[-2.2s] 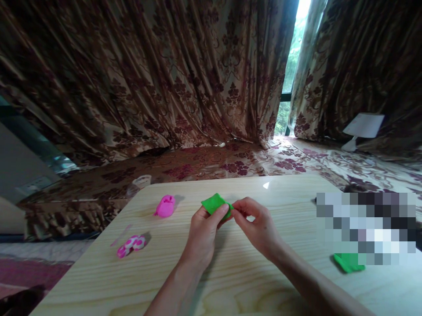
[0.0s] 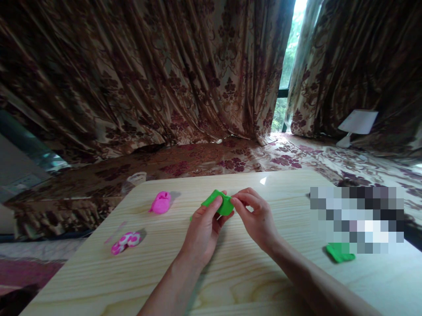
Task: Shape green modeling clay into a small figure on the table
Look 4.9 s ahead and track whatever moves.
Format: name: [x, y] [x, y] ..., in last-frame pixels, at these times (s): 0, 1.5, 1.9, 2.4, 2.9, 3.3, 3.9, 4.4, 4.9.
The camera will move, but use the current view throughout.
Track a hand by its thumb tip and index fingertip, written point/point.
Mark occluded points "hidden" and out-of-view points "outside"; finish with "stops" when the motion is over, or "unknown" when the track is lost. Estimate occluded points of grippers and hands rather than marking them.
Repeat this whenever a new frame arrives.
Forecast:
left hand: [221, 198]/[224, 193] [221, 200]/[222, 194] [221, 199]/[222, 194] [224, 204]/[224, 198] [219, 201]/[218, 193] [221, 202]/[220, 195] [224, 204]/[225, 198] stops
right hand: [236, 200]/[231, 204] [234, 203]/[232, 208] [232, 207]/[225, 197] [233, 209]/[223, 198] [241, 199]/[230, 189] [235, 206]/[224, 196] [235, 207]/[226, 193] [234, 207]/[225, 191] [237, 200]/[228, 192]

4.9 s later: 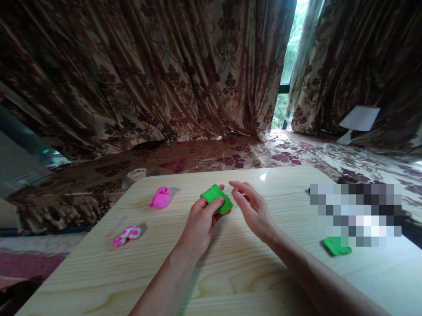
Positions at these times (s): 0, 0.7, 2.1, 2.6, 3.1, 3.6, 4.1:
left hand: [224, 199]/[223, 187] [226, 200]/[225, 188] [226, 199]/[224, 189] [225, 198]/[222, 192] [223, 199]/[221, 192] [224, 199]/[222, 196] [226, 199]/[224, 197]
right hand: [237, 195]/[228, 187] [229, 198]/[227, 206] [231, 198]/[234, 212] [229, 202]/[228, 213] [227, 205]/[228, 211] [225, 207]/[230, 208] [228, 203]/[231, 206]

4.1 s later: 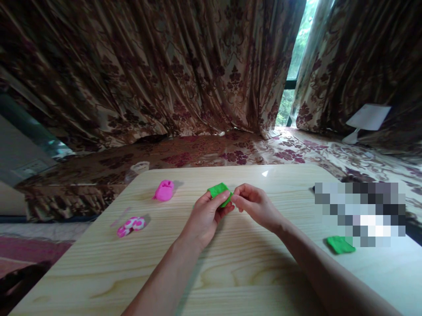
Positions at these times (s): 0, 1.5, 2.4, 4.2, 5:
flat green clay sheet: [220, 192] [215, 192] [224, 198] [286, 211] [286, 210]
thin green clay roll: hidden hidden [199, 204] [199, 204] [218, 203]
left hand: [230, 194]/[228, 191] [223, 194]/[221, 188] [219, 186]/[229, 187] [270, 189]/[267, 191] [214, 210]/[217, 210]
right hand: [232, 197]/[235, 201] [238, 201]/[226, 186] [229, 200]/[224, 198] [288, 207]/[284, 205] [227, 206]/[215, 201]

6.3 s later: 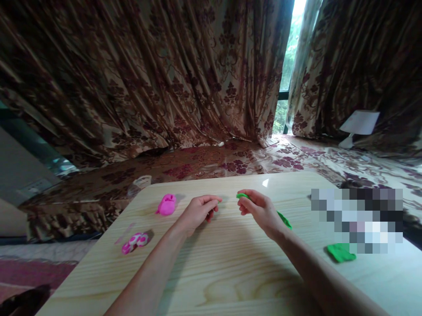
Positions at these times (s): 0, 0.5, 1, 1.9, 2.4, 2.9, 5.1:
thin green clay roll: [243, 196] [237, 206] hidden hidden hidden hidden hidden
short thick green clay piece: [216, 209] [204, 208] stops
left hand: [218, 201]/[222, 201] [213, 210]/[215, 204] [236, 193]/[247, 194] [207, 186]/[226, 178] [209, 186]/[227, 177] unknown
right hand: [242, 197]/[239, 194] [239, 201]/[234, 207] [240, 203]/[234, 202] unknown

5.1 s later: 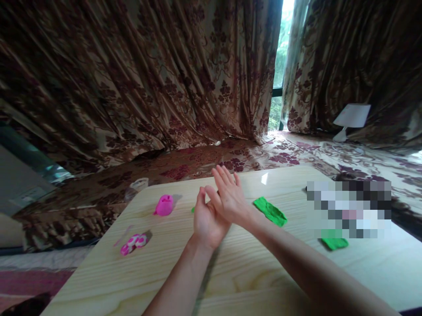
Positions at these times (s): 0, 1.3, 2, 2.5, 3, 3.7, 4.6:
thin green clay roll: hidden hidden hidden [232, 201] [235, 206] [237, 207] [229, 207]
left hand: [209, 187]/[227, 177] [213, 186]/[228, 177] [203, 185]/[222, 174] [225, 193]/[239, 190] [238, 216]/[243, 200] [233, 207]/[233, 216] [229, 208]/[227, 217]
right hand: [204, 198]/[209, 177] [206, 203]/[208, 176] [192, 215]/[193, 182] [230, 173]/[228, 166] [240, 211]/[227, 205] [237, 211]/[230, 208] [245, 202]/[241, 203]

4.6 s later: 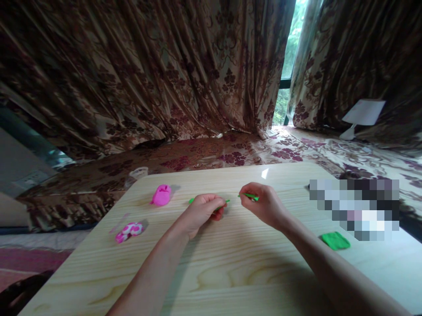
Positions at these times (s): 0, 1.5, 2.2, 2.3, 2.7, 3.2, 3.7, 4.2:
thin green clay roll: [228, 201] [236, 190] [235, 191] [235, 192] [234, 193] [234, 198] hidden hidden
small tapered green clay piece: [248, 195] [235, 232] stops
left hand: [228, 201]/[225, 211] [228, 193]/[231, 195] [228, 193]/[230, 196] [229, 193]/[233, 197] [231, 194]/[235, 202] [232, 196]/[237, 192] [242, 188]/[258, 189] unknown
right hand: [245, 196]/[241, 197] [241, 193]/[237, 190] [239, 196]/[234, 187] [239, 195]/[234, 191] [239, 194]/[235, 193] [242, 194]/[236, 194] [240, 168]/[238, 155] [215, 195]/[216, 164]

